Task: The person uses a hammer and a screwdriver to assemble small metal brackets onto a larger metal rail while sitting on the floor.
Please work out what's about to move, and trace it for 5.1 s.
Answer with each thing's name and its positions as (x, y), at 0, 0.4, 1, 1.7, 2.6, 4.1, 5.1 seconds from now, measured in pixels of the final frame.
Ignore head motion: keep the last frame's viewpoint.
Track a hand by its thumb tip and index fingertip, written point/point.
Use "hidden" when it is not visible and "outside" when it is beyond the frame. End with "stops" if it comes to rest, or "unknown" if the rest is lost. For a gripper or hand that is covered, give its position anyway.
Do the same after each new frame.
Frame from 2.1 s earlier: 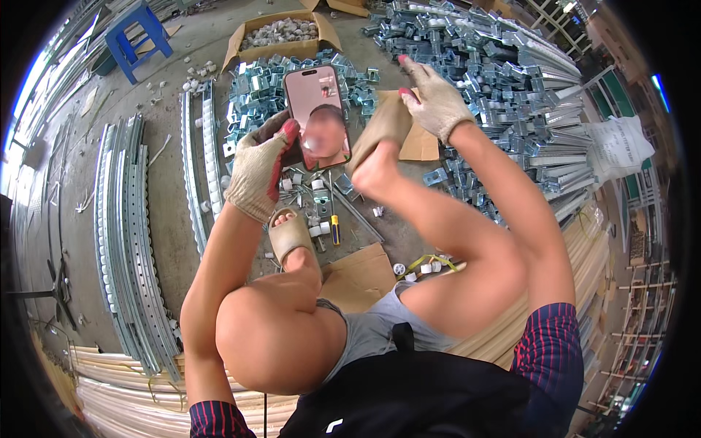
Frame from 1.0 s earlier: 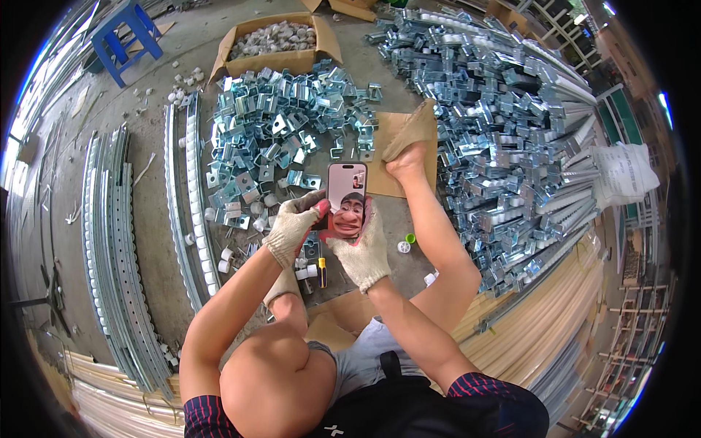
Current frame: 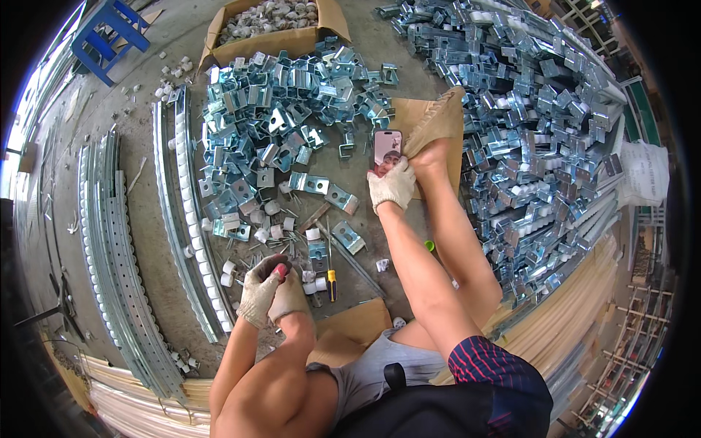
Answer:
metal-handled hammer: (345, 252) (345, 252) (344, 248) (338, 248) (314, 235) stops
metal rail with white rollers: (173, 219) (173, 219) (167, 208) (175, 238) (247, 340) (228, 352) (223, 356)
small metal bracket: (342, 198) (342, 198) (342, 198) (342, 198) (342, 198) (344, 244) (322, 282)
left hand: (282, 268)/(285, 257) (258, 273)/(259, 263) (210, 286)/(189, 291) (192, 375)/(172, 382) (263, 332)/(240, 289) (305, 311)/(292, 288) (311, 308)/(302, 281)
right hand: (370, 174)/(405, 159) (369, 181)/(409, 163) (358, 273)/(369, 249) (345, 258)/(344, 238) (274, 256)/(264, 270) (353, 254)/(355, 250) (316, 259)/(327, 264)

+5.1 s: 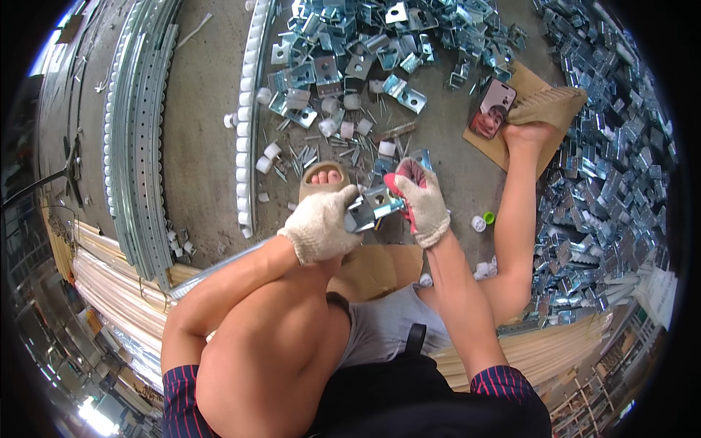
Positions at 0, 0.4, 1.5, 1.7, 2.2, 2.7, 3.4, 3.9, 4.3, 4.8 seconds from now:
metal-handled hammer: (391, 148) (391, 148) (391, 148) (391, 148) (406, 175) (442, 185) (424, 198) (397, 210) (415, 193) (422, 177)
metal rail with white rollers: (235, 260) (223, 264) (358, 219) (359, 218) (334, 174) (228, 243) (218, 256) (218, 254) (251, 234) (266, 218)
small metal bracket: (381, 205) (391, 205) (380, 214) (380, 213) (363, 159) (356, 155) (347, 163) (354, 163) (354, 166) (349, 158)
left hand: (356, 229)/(357, 194) (360, 234)/(366, 195) (364, 232)/(365, 198) (366, 231)/(369, 192) (354, 194)/(342, 156) (345, 189)/(336, 151) (342, 198)/(327, 155) (354, 198)/(339, 153) (350, 187)/(337, 149) (250, 245)/(235, 228)
right hand: (388, 176)/(398, 187) (397, 179)/(403, 187) (383, 188)/(393, 196) (381, 189)/(387, 196) (406, 210)/(421, 200) (446, 225)/(444, 197) (449, 239)/(448, 205) (430, 254)/(423, 215) (427, 232)/(433, 200) (423, 212)/(434, 188)

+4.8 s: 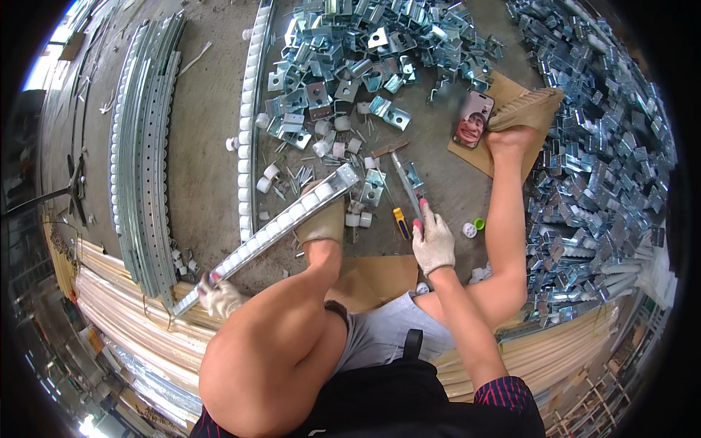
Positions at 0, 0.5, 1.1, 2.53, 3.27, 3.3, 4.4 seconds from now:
metal-handled hammer: (409, 188) (406, 184) (400, 149) stops
metal rail with white rollers: (268, 235) (244, 228) (83, 282) (292, 254) (281, 275) (281, 276) (353, 220)
small metal bracket: (344, 177) (326, 161) hidden hidden hidden hidden hidden
small metal bracket: (390, 113) (390, 113) (379, 107) (385, 159) (375, 191) (374, 191) (381, 201)
left hand: (253, 261)/(239, 246) (227, 253)/(214, 239) unknown
right hand: (416, 225)/(425, 201) (411, 222)/(423, 202) (379, 122)/(390, 103) (404, 164)/(412, 161) (385, 152)/(374, 154) (387, 152)/(375, 153) (371, 165)/(372, 182)

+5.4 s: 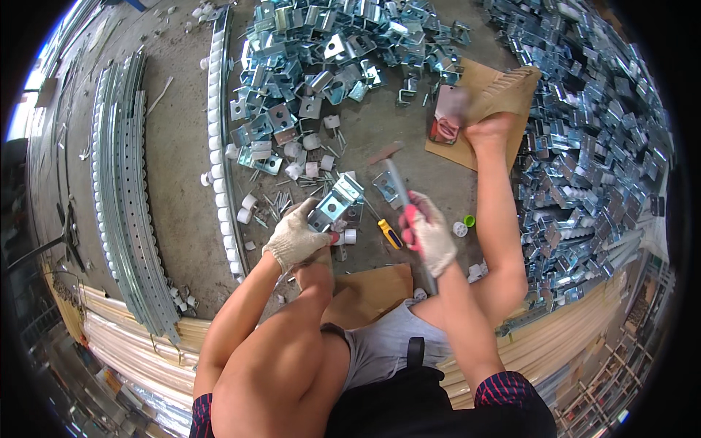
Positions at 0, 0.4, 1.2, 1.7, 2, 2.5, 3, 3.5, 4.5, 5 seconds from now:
metal-handled hammer: (405, 203) (428, 205) (437, 214) (392, 221) (390, 223) (377, 231) (381, 232) (423, 217) (409, 212) (397, 204)
metal rail with white rollers: (318, 222) (276, 300) (279, 304) (277, 305) (274, 309) (273, 305) (199, 353) (200, 356) (324, 246) (274, 280)
small metal bracket: (341, 197) (341, 206) (343, 216) (339, 218) (333, 221) (333, 219) (341, 219) (343, 222) (341, 226) (333, 220)
left hand: (334, 239)/(317, 203) (334, 244)/(321, 210) (339, 254)/(327, 213) (338, 253)/(325, 216) (333, 254)/(316, 221) (333, 251)/(319, 211) (340, 254)/(319, 218) (348, 251)/(325, 220) (332, 259)/(320, 216) (247, 330)/(233, 308)
right hand: (407, 207)/(402, 193) (432, 222)/(425, 189) (430, 233)/(420, 204) (418, 235)/(404, 206) (418, 240)/(402, 212) (401, 253)/(382, 230) (405, 257)/(386, 229) (412, 246)/(398, 217) (418, 232)/(415, 201) (402, 223)/(407, 196)

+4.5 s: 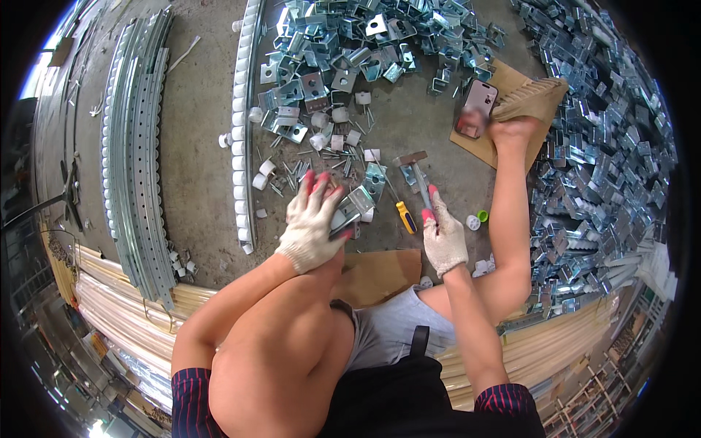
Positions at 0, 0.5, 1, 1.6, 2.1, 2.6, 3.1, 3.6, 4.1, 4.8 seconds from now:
metal-handled hammer: (425, 197) (413, 187) (409, 189) (409, 189) (409, 189) (409, 189) (409, 189) (409, 189) (401, 181) (403, 188)
metal rail with white rollers: (337, 220) (278, 253) (280, 239) (630, 200) (665, 267) (647, 244) hidden hidden hidden hidden
small metal bracket: (357, 203) (344, 198) (394, 234) (502, 317) (633, 277) (621, 245) hidden hidden hidden hidden
bunch of metal roller rails: (147, 164) (147, 164) (147, 164) (147, 164) (147, 164) (147, 164) (147, 164) (147, 164) (146, 160) (148, 188)
left hand: (344, 235)/(338, 190) (244, 302)/(232, 279) (233, 265)/(225, 235) (329, 218)/(335, 175) (335, 218)/(344, 182) (325, 214)/(334, 178) (241, 202)/(211, 183) (172, 215)/(141, 218) (148, 235)/(124, 242) (161, 223)/(129, 213)
right hand: (431, 218)/(433, 187) (417, 207)/(426, 181) (344, 221)/(336, 201) (541, 266)/(550, 253) (652, 265)/(641, 260) (643, 254)/(632, 247) (548, 254)/(548, 242) (468, 208)/(464, 201) (409, 229)/(419, 219) (411, 224)/(419, 218)

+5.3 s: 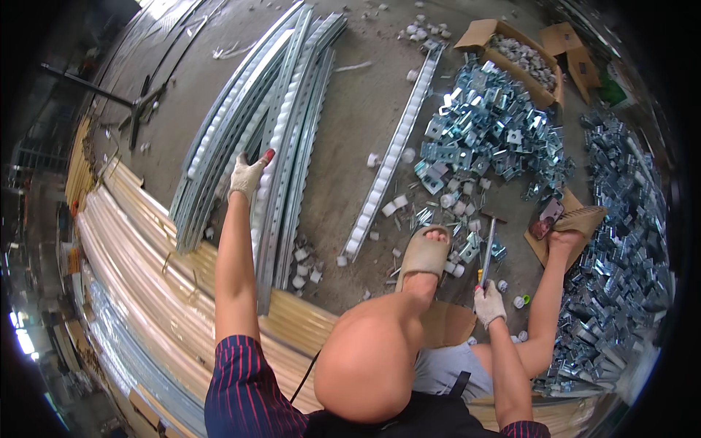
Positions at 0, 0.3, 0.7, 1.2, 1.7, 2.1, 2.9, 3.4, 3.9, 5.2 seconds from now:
metal-handled hammer: (489, 254) (485, 256) (489, 255) (506, 268) (506, 253) (502, 246) stops
small metal bracket: (496, 250) (496, 250) (496, 250) (496, 250) (496, 250) (494, 252) (519, 270) (491, 248) (489, 241) (488, 259)
bunch of metal roller rails: (287, 159) (308, 150) (336, 155) stops
metal rail with white rollers: hidden hidden (310, 152) (310, 152) (317, 153) (374, 197) (355, 261) (428, 225) (447, 245) (361, 272)
left hand: (271, 156)/(244, 155) (308, 160)/(276, 142) (351, 224)/(327, 184) (305, 200)/(274, 178) (316, 180)/(300, 170) (345, 275)/(334, 261) (401, 253)/(379, 239) (442, 239)/(424, 219) (457, 258)/(450, 243) (460, 285)/(449, 259)
right hand: (479, 288)/(481, 287) (470, 289)/(475, 288) (476, 287)/(476, 287) (489, 304)/(493, 303) (493, 289)/(500, 281) (497, 269)/(504, 245) (517, 270)/(516, 274) (494, 253)/(495, 254) (494, 226)/(492, 238) (495, 247)/(496, 258)

